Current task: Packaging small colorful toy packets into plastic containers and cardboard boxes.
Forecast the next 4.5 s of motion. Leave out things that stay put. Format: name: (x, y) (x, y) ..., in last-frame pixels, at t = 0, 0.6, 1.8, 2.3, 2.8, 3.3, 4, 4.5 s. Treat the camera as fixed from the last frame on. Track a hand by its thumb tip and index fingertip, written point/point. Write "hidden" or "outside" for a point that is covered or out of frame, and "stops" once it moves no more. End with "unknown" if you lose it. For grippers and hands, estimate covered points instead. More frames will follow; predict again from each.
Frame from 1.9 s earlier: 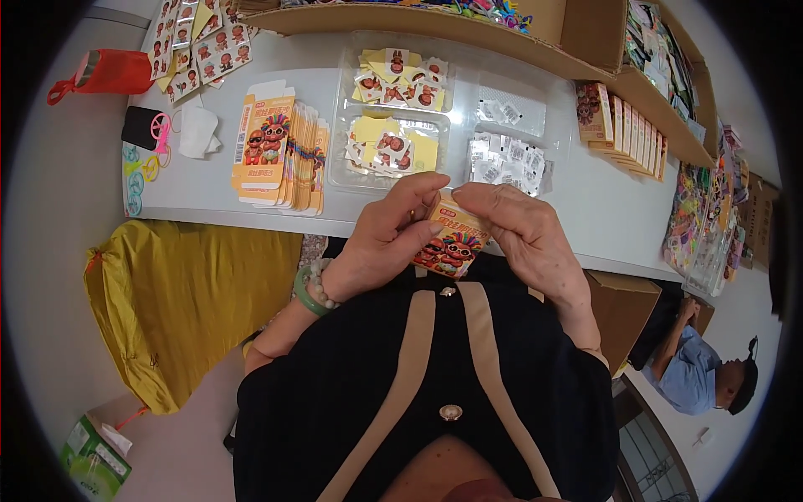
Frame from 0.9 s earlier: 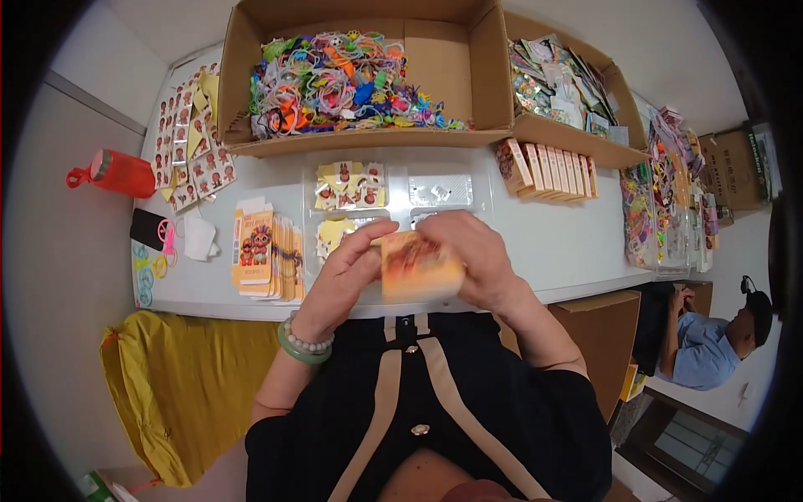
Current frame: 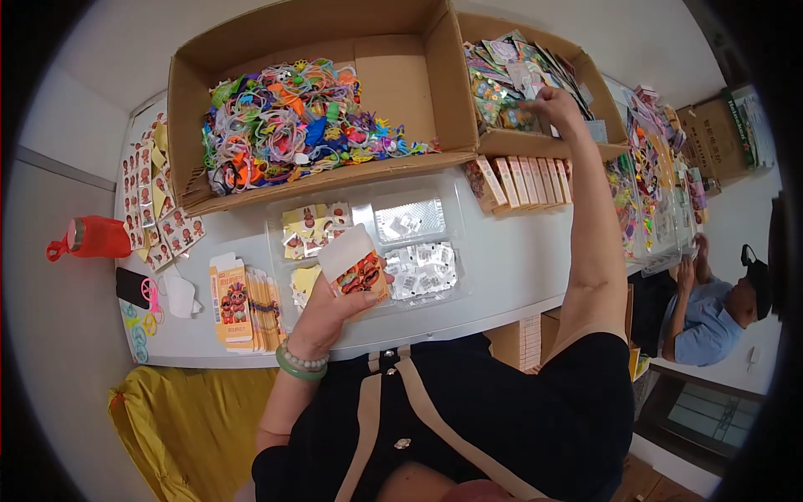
orange cartoon toy carton: (356, 270) (363, 269) (354, 279) (343, 264) (340, 275) (348, 275) stops
silvery foil packet: (521, 115) (481, 149) hidden hidden hidden hidden hidden hidden
left hand: (376, 298)/(373, 254) (382, 298)/(372, 254) (370, 307)/(371, 269) (362, 297)/(358, 252) (355, 297)/(353, 260) (364, 298)/(362, 259) stops
right hand: (528, 112)/(535, 110) (518, 127)/(511, 112) (387, 161)/(381, 143) (416, 117)/(412, 120) (413, 105)/(409, 103) (413, 103)/(410, 96) (387, 114)/(387, 105) (392, 103)/(392, 106)

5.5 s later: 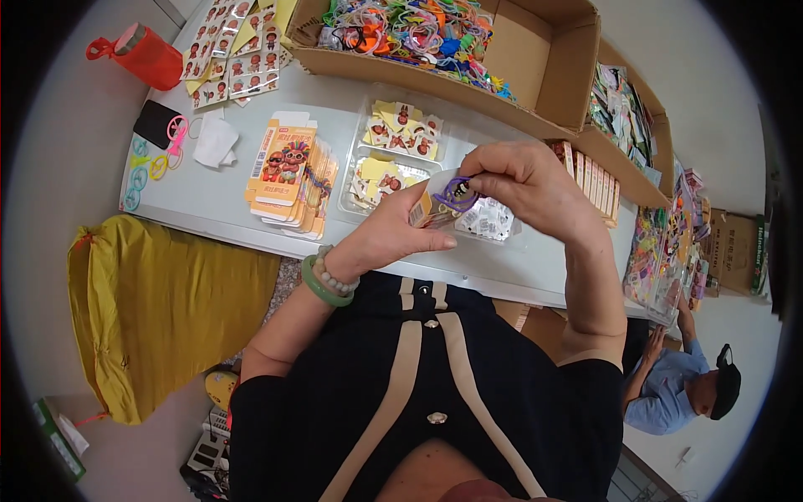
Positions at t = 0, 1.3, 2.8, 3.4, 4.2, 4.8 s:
orange cartoon toy carton: (435, 205) (429, 207) (447, 207) (360, 170) (375, 171) (412, 202)
purple plastic ring toy: (458, 193) hidden (444, 213) hidden hidden hidden
small cartoon sticker: hidden hidden hidden (401, 192) (428, 169) (433, 219)
left hand: (452, 244)/(456, 198) (442, 243)/(445, 203) (457, 237)/(456, 200) (385, 197)/(375, 159) (398, 198)/(387, 164) (437, 238)/(442, 193)
right hand: (475, 183)/(469, 180) (512, 211)/(509, 201) (524, 189)/(526, 183) (423, 196)/(421, 190) (451, 180)/(445, 175) (450, 221)/(430, 215)

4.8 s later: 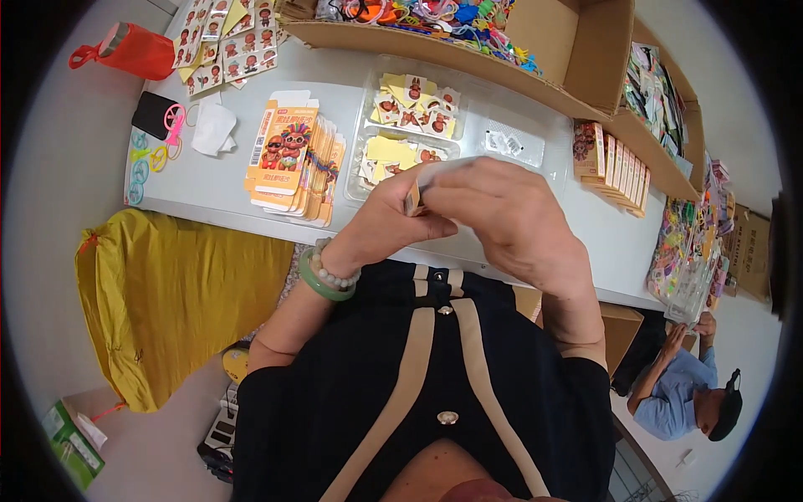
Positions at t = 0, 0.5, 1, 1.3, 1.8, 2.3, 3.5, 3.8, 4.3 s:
orange cartoon toy carton: (424, 191) (452, 252) (437, 264) (426, 259) (437, 260) (435, 266) stops
small cartoon sticker: (448, 206) (451, 255) hidden hidden hidden hidden hidden hidden hidden
left hand: (452, 230)/(458, 179) (461, 285)/(464, 241) (439, 247)/(444, 255) (421, 247)/(426, 245) (420, 224)/(436, 226) (431, 245)/(442, 234) (418, 256)/(432, 236) stops
right hand: (465, 214)/(443, 208) (482, 243)/(472, 239) (462, 251)/(457, 246) (445, 248)/(441, 229) (462, 247)/(453, 221) (457, 254)/(450, 238) (453, 257)/(444, 243) stops

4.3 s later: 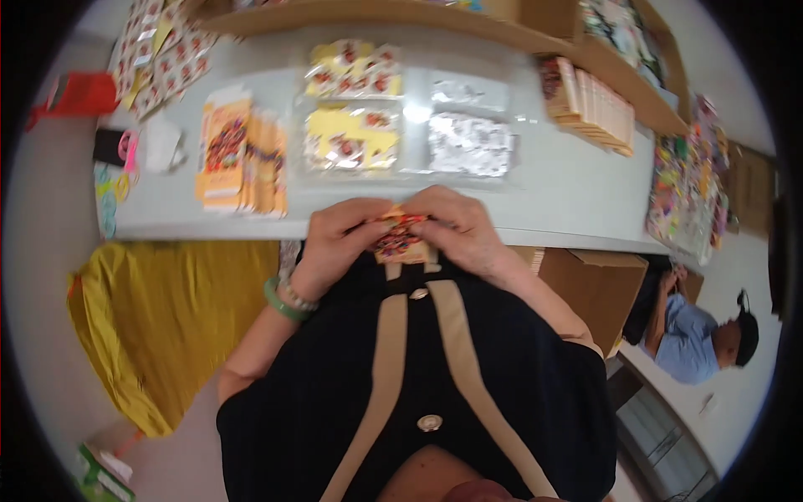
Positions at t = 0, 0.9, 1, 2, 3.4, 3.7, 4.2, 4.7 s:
orange cartoon toy carton: (401, 237) (534, 72) (535, 81) hidden hidden hidden hidden hidden
row of packed orange cartons: (588, 104) (588, 104) (588, 104) (601, 119) (633, 132) stops
orange cartoon toy carton: (223, 146) (223, 146) (223, 146) (223, 146) (213, 135) (302, 93) (399, 172) (409, 201)
left hand: (383, 229)/(391, 208) (384, 182)/(389, 170) (384, 183)/(387, 172) (594, 108)/(589, 95) (249, 136)/(199, 119) (315, 144)/(264, 86) (394, 160)/(421, 147) (400, 209)/(440, 163)
right hand: (418, 230)/(408, 205) (568, 83)/(578, 78) (576, 84)/(585, 79) (613, 138)/(633, 135) (430, 136)/(423, 127) (360, 150)/(349, 131) (432, 163)/(442, 122) (449, 232)/(424, 192)

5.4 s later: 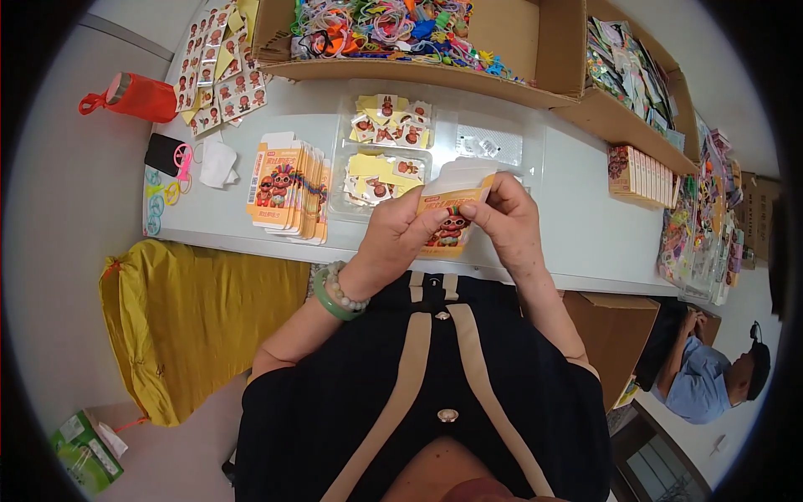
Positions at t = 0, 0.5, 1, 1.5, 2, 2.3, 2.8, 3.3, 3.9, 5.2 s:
orange cartoon toy carton: (452, 211) (451, 227) (449, 249) (445, 256) (446, 257) (442, 260) (455, 235) (511, 148) (497, 283) (465, 171)
left hand: (445, 216)/(443, 199) (429, 226)/(428, 188) (436, 234)/(442, 189) (436, 245)/(445, 207) (431, 249)/(441, 204) (429, 250)/(445, 217) (426, 204)/(434, 178) (503, 164)/(509, 135) (472, 318)/(511, 273) (462, 205)/(472, 168)
right hand: (462, 211)/(465, 193) (470, 226)/(474, 207) (478, 240)/(475, 223) (460, 234)/(459, 225) (470, 233)/(459, 224) (474, 246)/(458, 228) (487, 230)/(466, 207) (616, 89)/(624, 95) (627, 90)/(634, 100) (568, 72)/(566, 66)

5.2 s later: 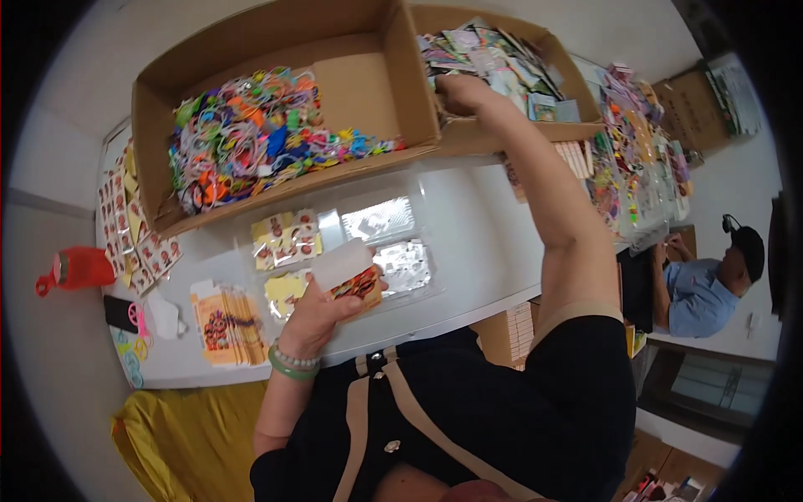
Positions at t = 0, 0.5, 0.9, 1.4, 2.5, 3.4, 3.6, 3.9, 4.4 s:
orange cartoon toy carton: (350, 277) (345, 283) (348, 274) (339, 281) (305, 295) (338, 279) (336, 291) (310, 275) (310, 271)
green foil packet: hidden (484, 71) (419, 165) (464, 89) (303, 297) (337, 277) (326, 276) (309, 274) (309, 271)
small clear sachet: hidden hidden hidden hidden (378, 216) (350, 245) hidden hidden hidden
left hand: (362, 303)/(369, 254) (361, 308)/(361, 256) (372, 304)/(365, 264) (363, 315)/(354, 261) (333, 316)/(323, 272) (362, 307)/(356, 262) (364, 316)/(362, 272) (336, 304)/(330, 259) (329, 297)/(323, 255)
right hand: (444, 98)/(441, 92) (494, 75)/(492, 69) (461, 162)/(453, 116) (502, 95)/(497, 93) (394, 216)/(387, 205) (353, 261)/(343, 230) (342, 289)/(320, 267) (351, 213)/(342, 202) (376, 129)/(371, 117)

